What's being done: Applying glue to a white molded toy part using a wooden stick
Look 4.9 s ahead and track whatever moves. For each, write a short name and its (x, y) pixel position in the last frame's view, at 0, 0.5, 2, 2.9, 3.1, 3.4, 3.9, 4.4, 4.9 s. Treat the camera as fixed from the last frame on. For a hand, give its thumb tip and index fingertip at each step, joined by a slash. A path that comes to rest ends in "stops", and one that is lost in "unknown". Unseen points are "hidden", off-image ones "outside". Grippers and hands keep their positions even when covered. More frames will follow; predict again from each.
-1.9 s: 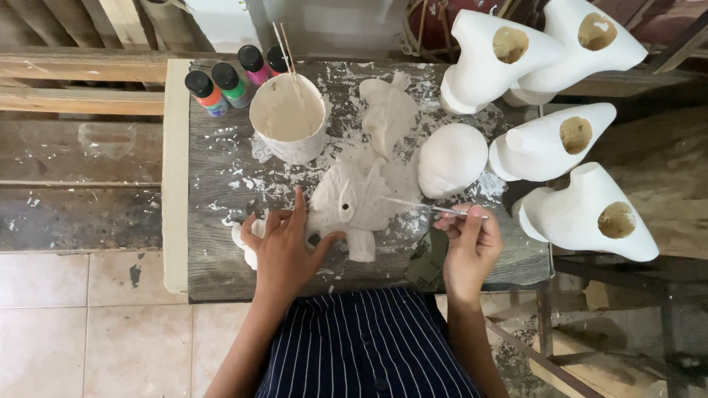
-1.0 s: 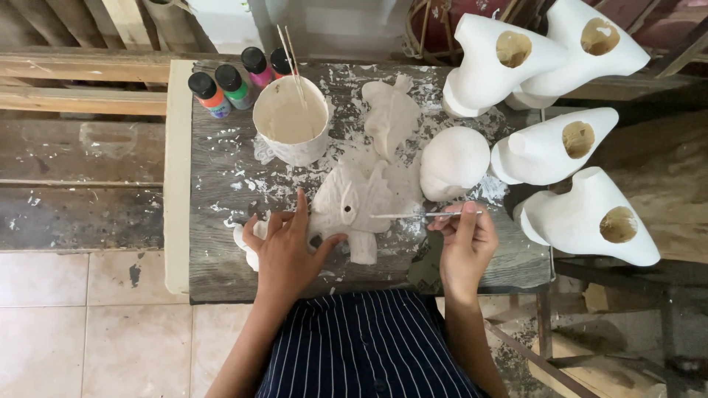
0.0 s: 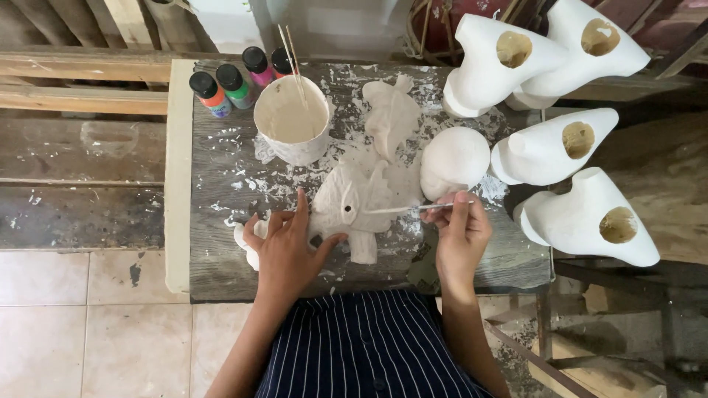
thin white-coated brush stick: (418, 207) (418, 207) (421, 214) (421, 205) (419, 215) (414, 196) (413, 193) (409, 188) (405, 192)
right hand: (469, 195)/(444, 203) (467, 195)/(440, 204) (468, 197)/(447, 206) (474, 199)/(451, 205) (470, 196)/(446, 208) (461, 184)/(435, 195) (461, 184)/(436, 193) (459, 180)/(435, 188) (452, 181)/(426, 191)

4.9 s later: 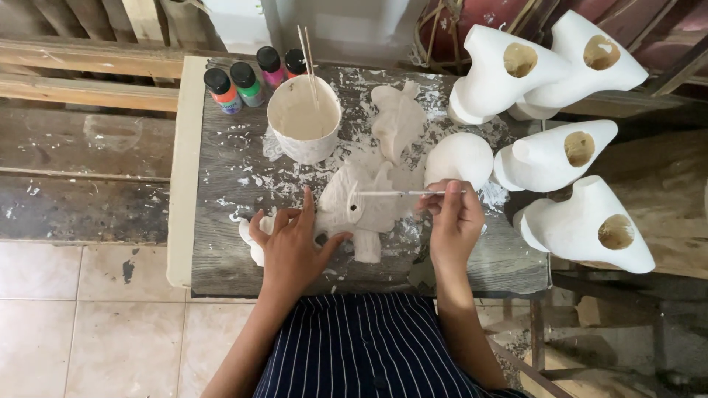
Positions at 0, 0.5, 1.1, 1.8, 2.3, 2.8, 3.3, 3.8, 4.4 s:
thin white-coated brush stick: (412, 192) (408, 193) (397, 190) (393, 207) (388, 214) (386, 233) (391, 226) (389, 226) (394, 215)
left hand: (347, 237)/(304, 191) (347, 237)/(304, 191) (349, 243)/(311, 189) (345, 244)/(312, 191) (344, 254)/(307, 188) (336, 264)/(309, 191) (336, 261)/(310, 194) stops
right hand: (458, 183)/(432, 193) (451, 180)/(426, 191) (444, 178)/(420, 187) (441, 187)/(420, 197) (428, 190)/(408, 207) (422, 217)/(405, 229) (435, 208)/(413, 220) (430, 208)/(409, 219) (441, 205)/(416, 214)

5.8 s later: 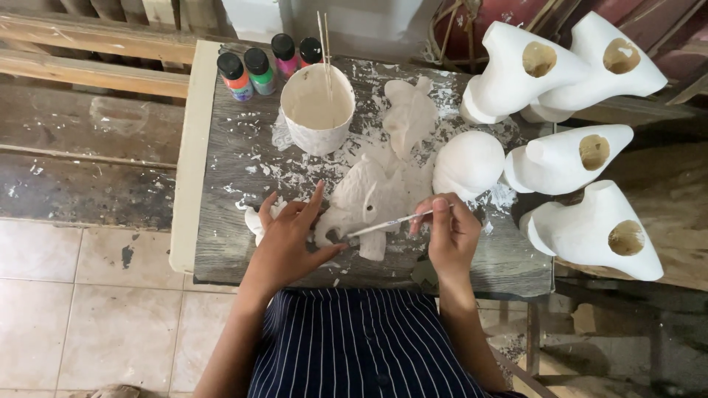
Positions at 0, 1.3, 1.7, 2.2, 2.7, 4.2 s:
thin white-coated brush stick: (398, 220) (444, 188) (427, 164) (417, 161) (431, 167) (419, 180)
right hand: (442, 200)/(421, 213) (499, 190)/(472, 194) (473, 167)/(450, 169) (458, 161)/(434, 163) (473, 170)/(450, 170) (470, 173)/(440, 181)

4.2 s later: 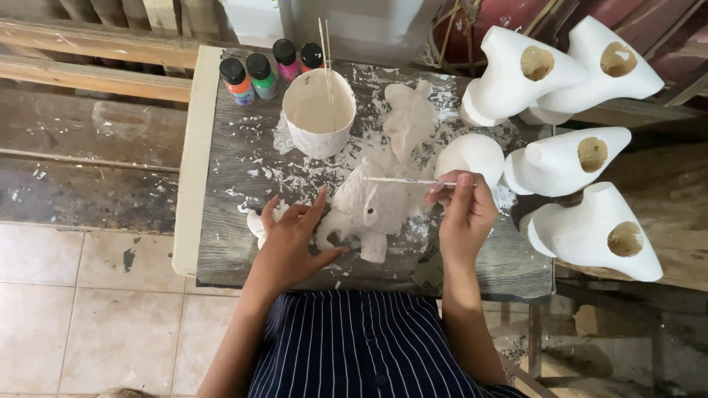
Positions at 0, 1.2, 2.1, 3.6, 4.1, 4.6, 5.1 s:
thin white-coated brush stick: (419, 182) (408, 207) (404, 207) (414, 220) (418, 220) (419, 225) (407, 218)
right hand: (469, 175)/(439, 184) (457, 183)/(431, 198) (449, 190)/(423, 204) (463, 197)/(439, 212) (469, 197)/(442, 212) (465, 201)/(440, 216) (452, 192)/(427, 208)

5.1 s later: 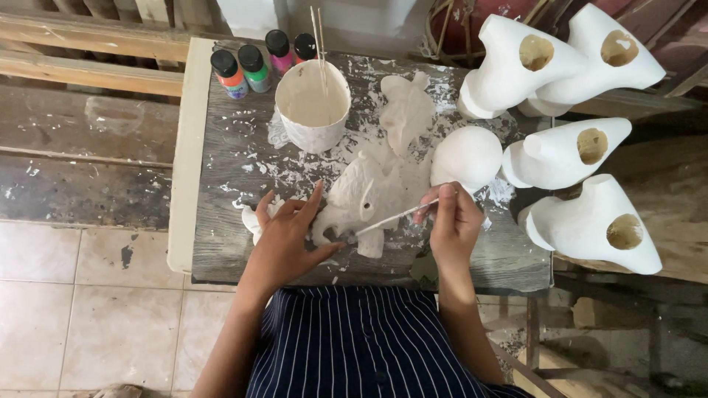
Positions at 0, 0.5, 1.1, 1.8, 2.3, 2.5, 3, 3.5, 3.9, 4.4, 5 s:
thin white-coated brush stick: (405, 213) (396, 211) (385, 197) (366, 203) (384, 217) (387, 216) (383, 217) (381, 216) (393, 218) (394, 221) (392, 207)
right hand: (450, 187)/(425, 203) (440, 186)/(417, 203) (427, 180)/(404, 195) (397, 192)/(378, 202) (418, 211)/(401, 221) (422, 211)/(402, 219) (416, 207)/(399, 218) (416, 206)/(399, 217) (435, 207)/(412, 218) (436, 202)/(415, 216) (438, 196)/(413, 206)

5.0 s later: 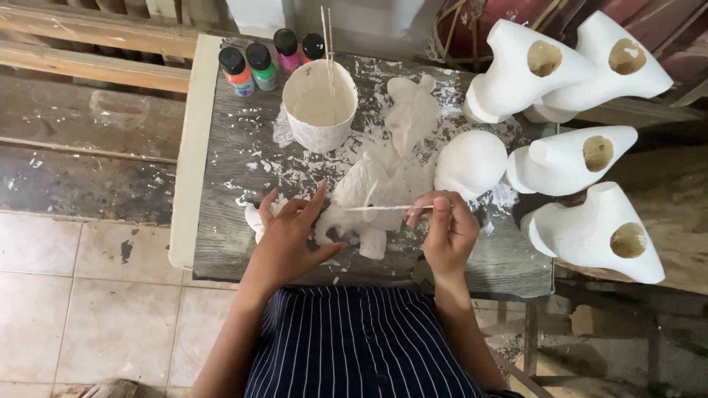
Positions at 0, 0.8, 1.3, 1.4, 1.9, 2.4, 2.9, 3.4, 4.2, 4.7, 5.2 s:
thin white-coated brush stick: (396, 208) (336, 112) stops
white cup of glue: (320, 105) (320, 105) (320, 105) (320, 105) (320, 105) (320, 105) (320, 105) (320, 105) (320, 105) (341, 87) (363, 80)
left hand: (342, 248)/(321, 184) (334, 262)/(318, 190) (323, 257)/(315, 203) (322, 253)/(312, 202) (329, 256)/(312, 203) (318, 238)/(304, 199) (333, 255)/(295, 185) (346, 265)/(315, 186) (301, 150)/(273, 113) (320, 77)/(311, 71) (369, 153)/(312, 92)
right hand: (442, 198)/(417, 208) (388, 93)/(382, 64) (384, 153)/(377, 148) (375, 158)/(373, 150) (374, 159)/(371, 151) (386, 155)/(380, 155) (398, 146)/(396, 150) (412, 168)/(392, 147) (385, 117)/(369, 98) (377, 118)/(367, 74) (405, 132)/(404, 90)

